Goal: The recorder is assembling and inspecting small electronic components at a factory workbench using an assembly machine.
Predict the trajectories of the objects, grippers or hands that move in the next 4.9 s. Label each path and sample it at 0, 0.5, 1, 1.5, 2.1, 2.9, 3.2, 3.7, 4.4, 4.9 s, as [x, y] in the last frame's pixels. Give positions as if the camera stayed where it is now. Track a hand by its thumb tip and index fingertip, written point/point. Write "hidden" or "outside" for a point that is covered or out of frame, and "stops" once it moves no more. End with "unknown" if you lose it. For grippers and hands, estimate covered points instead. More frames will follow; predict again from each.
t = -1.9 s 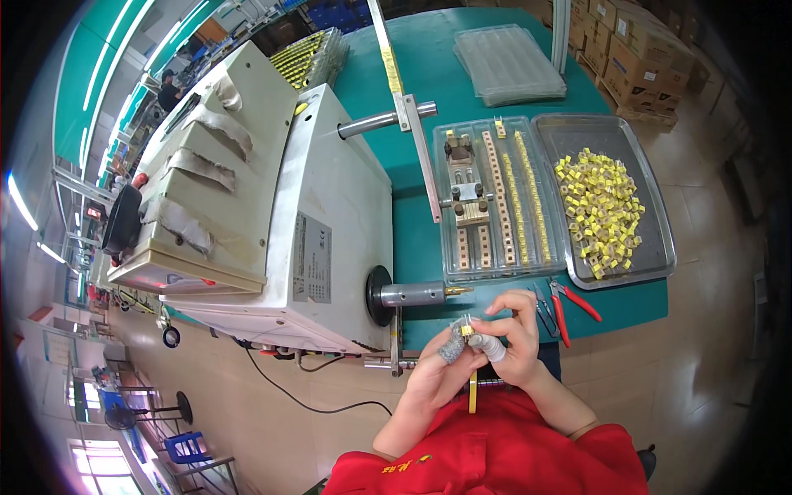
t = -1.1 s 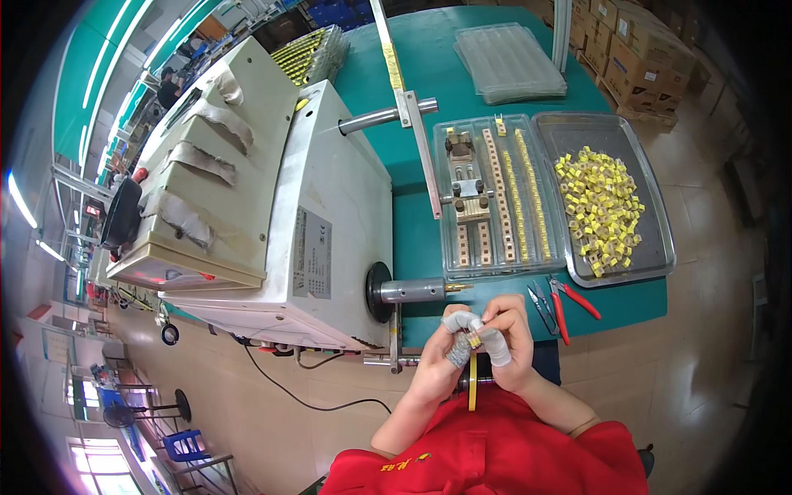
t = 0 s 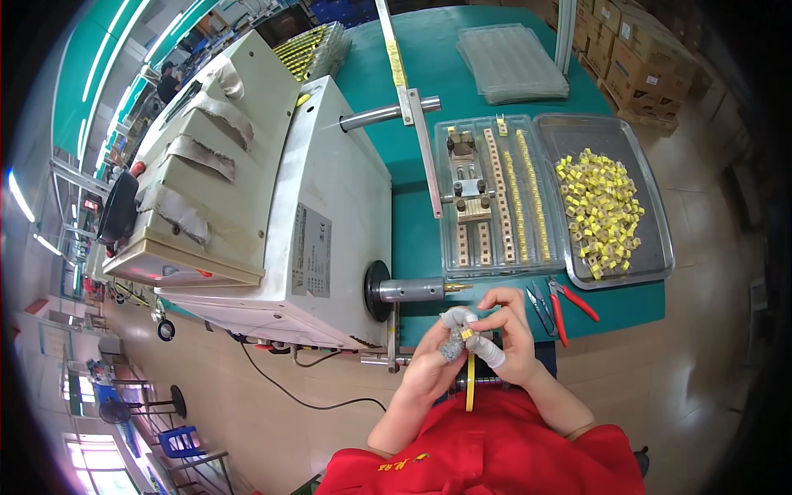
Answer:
small yellow-taped transformer bobbin: [467, 333] [471, 334] [479, 339] [471, 335] [473, 332] [469, 329] [470, 327] [465, 331] [507, 139] [505, 144]
left hand: [461, 341]/[469, 316] [467, 340]/[474, 316] [474, 346]/[479, 320] [473, 345]/[471, 319] [471, 333]/[465, 315] [469, 334]/[463, 315] [468, 336]/[462, 313] [453, 332]/[465, 322] [447, 337]/[464, 342] [455, 342]/[468, 342]
right hand: [468, 342]/[475, 327] [471, 342]/[483, 326] [469, 361]/[486, 333] [463, 357]/[476, 333] [471, 350]/[481, 327] [474, 340]/[484, 326] [472, 341]/[485, 326] [482, 338]/[467, 322] [515, 145]/[509, 138] [516, 149]/[507, 144]

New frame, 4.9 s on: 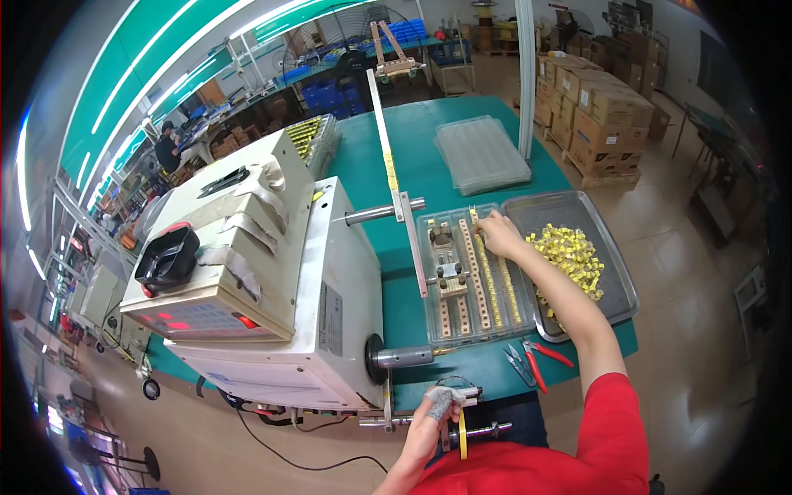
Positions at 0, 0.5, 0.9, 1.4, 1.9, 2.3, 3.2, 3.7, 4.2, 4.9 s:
small yellow-taped transformer bobbin: hidden hidden [499, 220] [467, 372] [457, 372] [456, 378] [455, 385] [449, 380] [454, 378] [459, 380]
left hand: [445, 398]/[456, 397] [450, 400]/[461, 395] [450, 397]/[463, 396] [453, 380]/[476, 374] [445, 383]/[465, 371] [450, 388]/[466, 374] [454, 396]/[458, 381] [446, 394]/[455, 379] [458, 393]/[457, 380] [457, 394]/[457, 383]
right hand: [487, 234]/[480, 230] [482, 219]/[483, 215] [499, 229]/[501, 226] [475, 375]/[475, 370] [462, 391]/[469, 369] [462, 395]/[468, 377] [459, 399]/[462, 388] [452, 399]/[459, 384] [453, 398]/[466, 382] [460, 399]/[466, 384]

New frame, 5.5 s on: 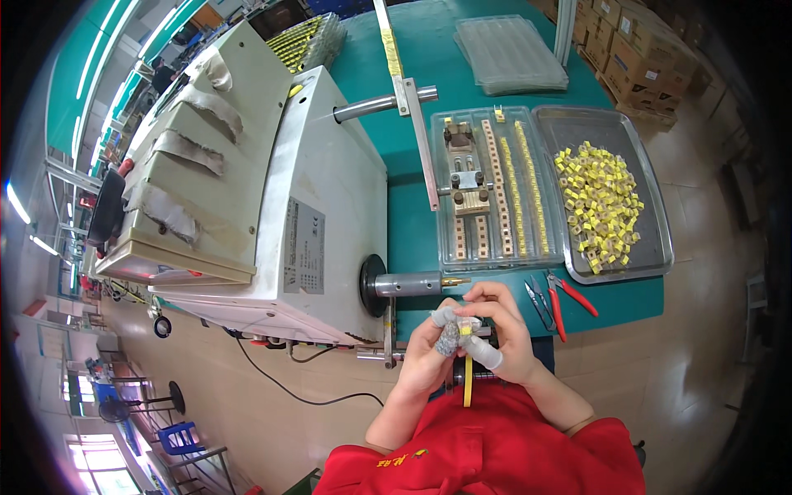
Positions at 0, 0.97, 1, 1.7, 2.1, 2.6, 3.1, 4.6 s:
left hand: [458, 330]/[467, 319] [460, 336]/[477, 318] [461, 336]/[477, 318] [468, 339]/[474, 328] [471, 339]/[473, 328] [465, 337]/[473, 320] [464, 339]/[474, 323] [472, 337]/[469, 318]
right hand: [462, 343]/[465, 313] [469, 335]/[478, 321] [470, 334]/[479, 322] [472, 344]/[478, 332] [476, 344]/[480, 334] [466, 341]/[479, 325] stops

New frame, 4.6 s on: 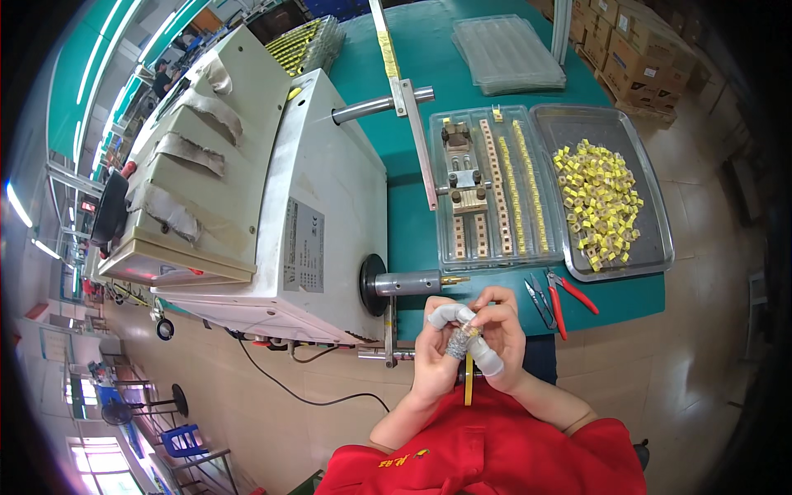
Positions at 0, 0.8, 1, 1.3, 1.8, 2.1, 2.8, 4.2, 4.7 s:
small yellow-taped transformer bobbin: [471, 332] [480, 261] [494, 135] [501, 118] [500, 124] [502, 130] stops
small yellow-taped transformer bobbin: [515, 124] [515, 124] hidden hidden hidden hidden [510, 106] [489, 328] [470, 326]
left hand: [472, 335]/[469, 316] [428, 311]/[455, 312] [427, 323]/[452, 327] [421, 325]/[444, 333] [427, 324]/[448, 332] [429, 324]/[449, 333] [438, 327]/[457, 334] [475, 331]/[498, 314] [468, 326]/[479, 312]
right hand: [464, 343]/[475, 322] [494, 257]/[490, 244] [507, 143]/[506, 130] [507, 124]/[505, 120] [520, 136]/[502, 126] [516, 139]/[502, 130] [520, 114]/[519, 106] [491, 339]/[504, 315] [482, 322]/[485, 316]

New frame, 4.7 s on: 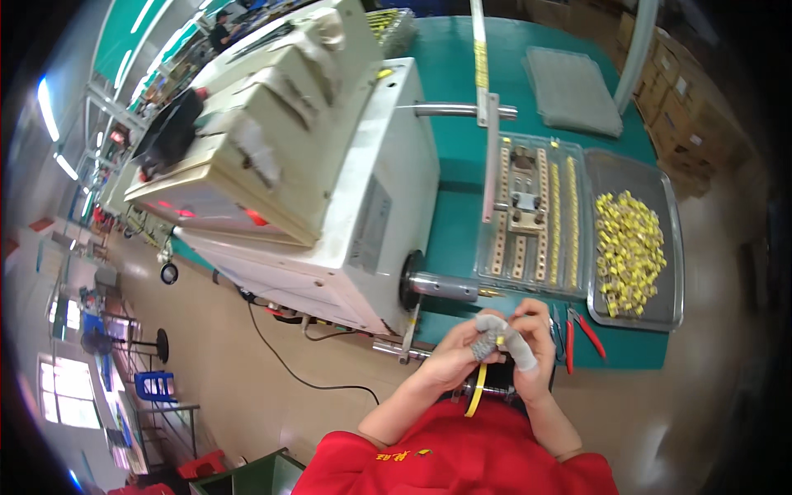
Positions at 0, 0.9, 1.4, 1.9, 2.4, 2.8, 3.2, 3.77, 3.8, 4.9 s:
small yellow-taped transformer bobbin: [499, 340] [505, 337] [511, 335] [505, 341] [503, 338] [512, 334] [510, 324] [503, 339] [503, 340] [506, 349]
left hand: [494, 341]/[506, 330] [489, 345]/[498, 326] [501, 350]/[502, 334] [489, 344]/[495, 334] [487, 348]/[493, 333] [489, 336]/[493, 325] [491, 336]/[490, 316] [486, 344]/[504, 330] [486, 345]/[504, 331] [492, 353]/[504, 338]
right hand: [508, 340]/[510, 335] [491, 356]/[504, 333] [493, 349]/[509, 338] [489, 355]/[501, 341] [486, 354]/[502, 339] [494, 343]/[504, 323] [497, 342]/[511, 319] [492, 350]/[506, 334] [492, 350]/[506, 335] [495, 356]/[505, 347]

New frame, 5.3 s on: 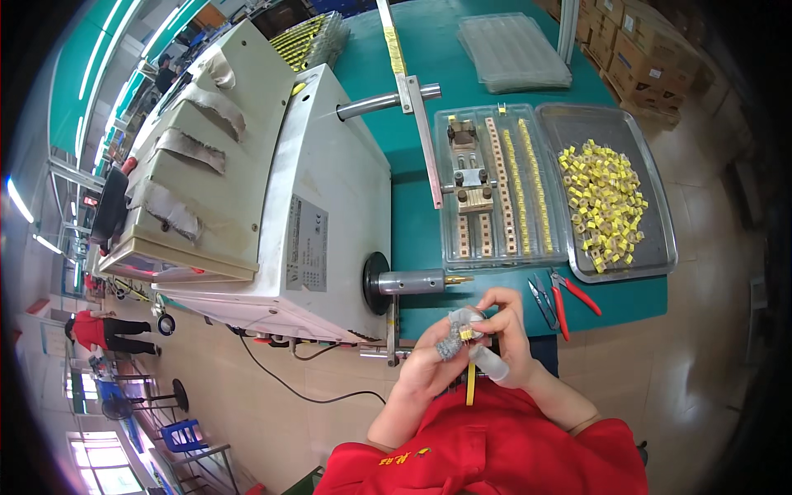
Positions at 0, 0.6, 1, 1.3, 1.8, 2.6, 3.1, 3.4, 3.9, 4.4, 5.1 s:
small yellow-taped transformer bobbin: [467, 334] [472, 334] [479, 338] [480, 334] [473, 328] [465, 319] [515, 217] [502, 113] [502, 119] hidden hidden
small yellow-taped transformer bobbin: [521, 121] [521, 121] [521, 121] [521, 121] [521, 121] [521, 121] [521, 121] [516, 119] [509, 115] [504, 113] [492, 309]
left hand: [456, 342]/[475, 318] [463, 339]/[481, 317] [469, 344]/[487, 323] [479, 343]/[481, 320] [474, 332]/[474, 316] [465, 326]/[466, 307] [447, 309]/[472, 323] [453, 331]/[472, 343] [446, 329]/[467, 344] [450, 332]/[469, 343] [485, 309]/[503, 302]
right hand: [470, 348]/[478, 329] [466, 351]/[485, 327] [464, 355]/[487, 330] [460, 348]/[485, 325] [466, 339]/[482, 321] [474, 328]/[485, 312] [524, 220]/[522, 208] [511, 119]/[510, 112] [513, 123]/[506, 119] [510, 110]/[508, 104] [503, 310]/[503, 287]

